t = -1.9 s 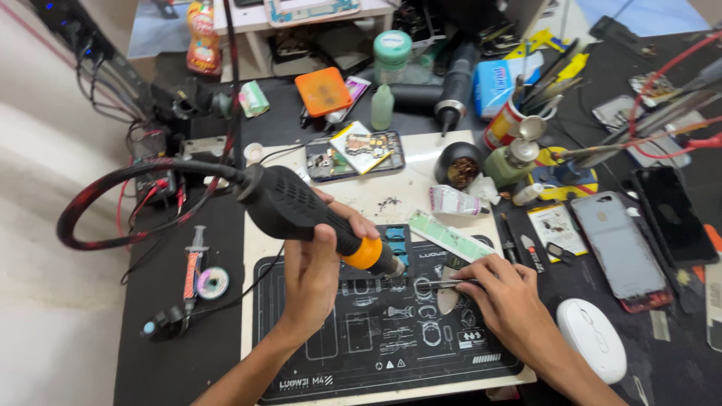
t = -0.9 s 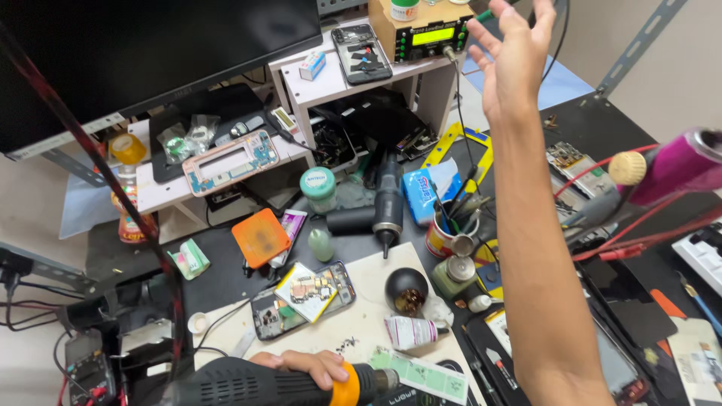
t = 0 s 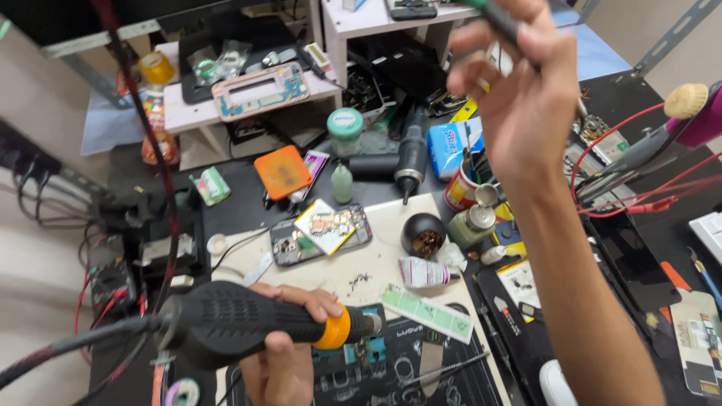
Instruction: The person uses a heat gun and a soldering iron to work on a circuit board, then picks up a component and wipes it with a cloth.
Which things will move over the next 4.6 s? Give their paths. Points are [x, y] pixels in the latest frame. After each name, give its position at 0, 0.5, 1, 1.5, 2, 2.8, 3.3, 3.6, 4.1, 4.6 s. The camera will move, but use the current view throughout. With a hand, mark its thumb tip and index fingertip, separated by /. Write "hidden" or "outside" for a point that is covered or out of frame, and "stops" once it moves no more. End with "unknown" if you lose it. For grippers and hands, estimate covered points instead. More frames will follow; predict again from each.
black hot air gun with orange collar: [269, 324] [248, 367] [241, 362] [233, 369] [237, 370] [239, 368] [256, 360] [252, 364] [256, 367] [258, 373]
soldering iron with green grip: [508, 32] [531, 287] outside [492, 390] [482, 381] [466, 390] [461, 387] [458, 381] [450, 386] [446, 394]
left hand: [272, 338]/[277, 293] [249, 380]/[262, 337] [247, 374]/[256, 335] [241, 384]/[252, 337] [244, 388]/[256, 337] [246, 387]/[257, 340] [267, 377]/[279, 333] [262, 381]/[275, 338] [264, 384]/[279, 339] [266, 391]/[281, 344]
right hand: [535, 41]/[500, 18] [536, 287]/[510, 286] outside [475, 397]/[458, 379] [471, 384]/[457, 368] [455, 400]/[445, 387] [433, 384]/[433, 365] [429, 385]/[426, 371] [421, 392]/[418, 377] [417, 402]/[410, 384]

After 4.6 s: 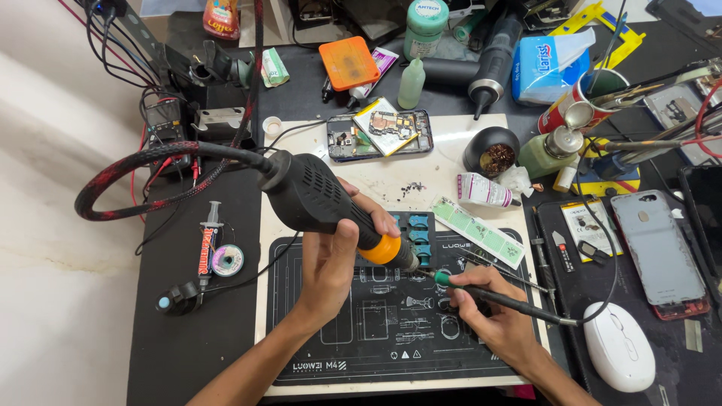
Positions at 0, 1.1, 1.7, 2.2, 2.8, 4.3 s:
soldering iron with green grip: [489, 295] [489, 297] [486, 298] [462, 324] [434, 330] [420, 335]
right hand: [458, 297]/[454, 281] [458, 297]/[454, 283] [457, 298]/[452, 284] [438, 313]/[443, 291] [412, 310]/[418, 295] [405, 313]/[409, 305]

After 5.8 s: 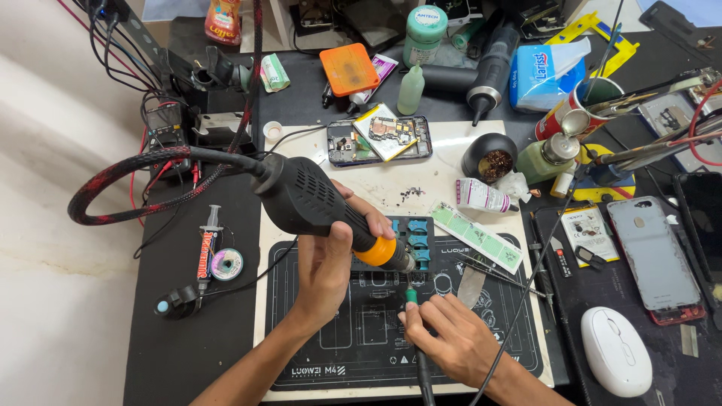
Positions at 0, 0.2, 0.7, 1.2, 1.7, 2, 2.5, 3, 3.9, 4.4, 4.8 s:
soldering iron with green grip: [419, 341] [418, 341] [419, 341] [419, 341] [424, 344] [491, 267] [488, 248] stops
right hand: [404, 317]/[407, 311] [403, 319]/[408, 311] [403, 317]/[408, 313] [404, 317]/[409, 311] [408, 323]/[412, 314] [461, 269]/[465, 264] [459, 254]/[462, 250] stops

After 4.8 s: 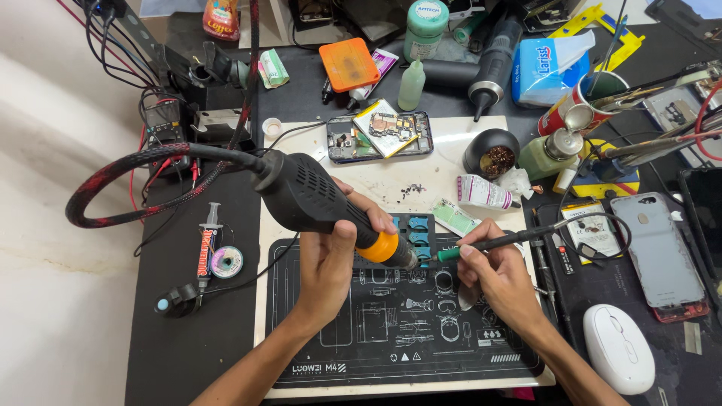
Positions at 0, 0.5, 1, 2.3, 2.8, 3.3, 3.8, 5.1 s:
black hot air gun with orange collar: [333, 208] [333, 207] [335, 207] [349, 201] [344, 201] [346, 202] [330, 204] [320, 210]
soldering iron with green grip: [489, 244] [490, 244] [492, 245] [593, 220] [566, 183] [572, 172] [581, 228] [473, 275]
small yellowish flux bottle: [564, 179] [564, 179] [564, 179] [564, 179] [557, 190] [550, 200] [542, 211] [436, 262]
left hand: [346, 223]/[353, 193] [343, 223]/[353, 192] [347, 224]/[356, 192] [359, 216]/[367, 186] [352, 216]/[364, 186] [355, 217]/[366, 188] [338, 222]/[350, 190] [328, 225]/[342, 194]
right hand: [463, 248]/[464, 249] [464, 250]/[465, 249] [466, 250]/[467, 249] [561, 204]/[588, 194] [549, 188]/[561, 172] [553, 181]/[569, 163] [541, 235]/[569, 227] [440, 270]/[467, 272]

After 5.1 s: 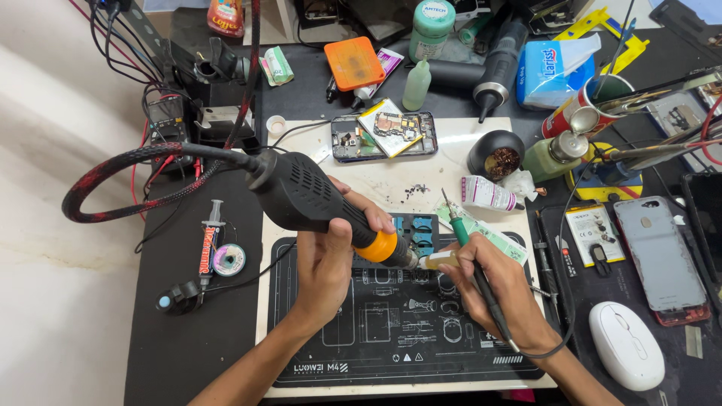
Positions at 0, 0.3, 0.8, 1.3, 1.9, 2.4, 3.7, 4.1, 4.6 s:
soldering iron with green grip: [477, 274] [477, 274] [478, 272] [484, 271] [511, 263] [507, 247] [488, 229] stops
small yellowish flux bottle: [440, 261] [441, 261] [441, 259] [448, 258] [477, 236] [465, 217] stops
right hand: [444, 268]/[471, 271] [444, 271]/[470, 272] [446, 269]/[470, 270] [450, 267]/[477, 268] [479, 252]/[500, 252] [483, 255]/[475, 244] [463, 245]/[453, 241] stops

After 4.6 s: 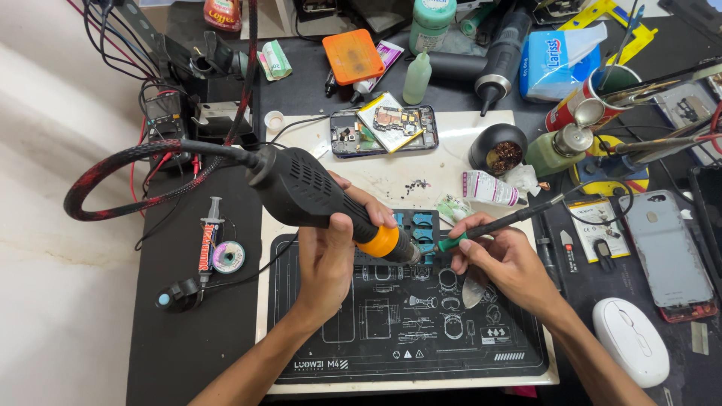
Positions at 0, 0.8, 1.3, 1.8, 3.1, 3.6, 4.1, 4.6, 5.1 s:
soldering iron with green grip: [490, 227] [510, 256] [502, 291] [494, 294] [484, 320] [491, 308] [475, 333] [468, 340] [463, 332]
right hand: [463, 244]/[454, 239] [477, 267]/[469, 257] [467, 286]/[462, 274] [461, 289]/[455, 277] [452, 311]/[444, 290] [456, 300]/[453, 284] [453, 325]/[440, 300] [453, 328]/[437, 306] [433, 315]/[441, 296]

